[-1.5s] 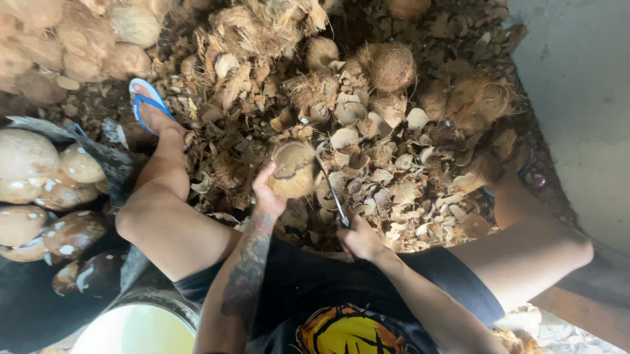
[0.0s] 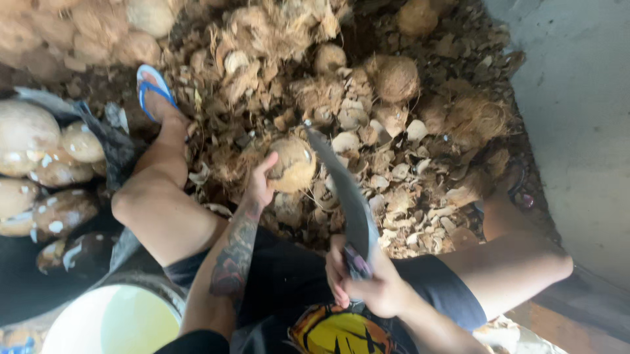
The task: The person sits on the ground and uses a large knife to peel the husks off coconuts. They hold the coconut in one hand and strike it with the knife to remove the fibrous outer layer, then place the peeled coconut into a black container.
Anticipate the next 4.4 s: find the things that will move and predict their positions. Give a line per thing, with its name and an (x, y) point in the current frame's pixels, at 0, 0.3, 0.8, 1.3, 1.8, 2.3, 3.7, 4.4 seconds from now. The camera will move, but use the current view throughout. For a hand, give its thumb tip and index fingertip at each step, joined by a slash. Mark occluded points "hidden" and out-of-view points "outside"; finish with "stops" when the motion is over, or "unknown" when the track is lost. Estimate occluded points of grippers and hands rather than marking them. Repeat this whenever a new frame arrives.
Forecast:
large curved knife: (352, 211) (332, 204) (434, 198) (339, 195) (341, 212) (363, 215) (343, 187) (345, 200)
left hand: (280, 151)/(281, 152) (277, 154)/(284, 159) (268, 157)/(283, 159) (257, 150)/(279, 149) (266, 151)/(287, 152) (261, 150)/(282, 150) (258, 143)/(288, 146) (265, 147)/(293, 154)
right hand: (332, 281)/(344, 274) (330, 236)/(333, 234) (352, 241)/(359, 250) (334, 224)/(342, 248) (336, 237)/(337, 245) (339, 236)/(337, 234) (342, 233)/(348, 237) (341, 228)/(343, 237)

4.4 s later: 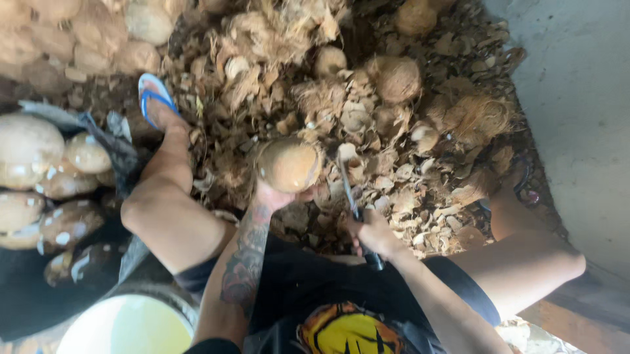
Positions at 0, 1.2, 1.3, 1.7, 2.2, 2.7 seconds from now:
brown coconut: (290, 165) (298, 174) (297, 171) (304, 164) (298, 169) (299, 171)
large curved knife: (351, 202) (517, 260) (399, 226) (338, 203) (342, 202) (365, 224)
left hand: (269, 152)/(297, 157) (290, 154)/(290, 161) (289, 153)/(289, 156) (285, 155)/(293, 154) (280, 155)/(291, 156) (279, 159)/(296, 159)
right hand: (349, 230)/(351, 239) (354, 239)/(362, 242) (348, 231)/(352, 237) (333, 246)/(336, 244) (341, 228)/(341, 235) (352, 301)/(359, 279)

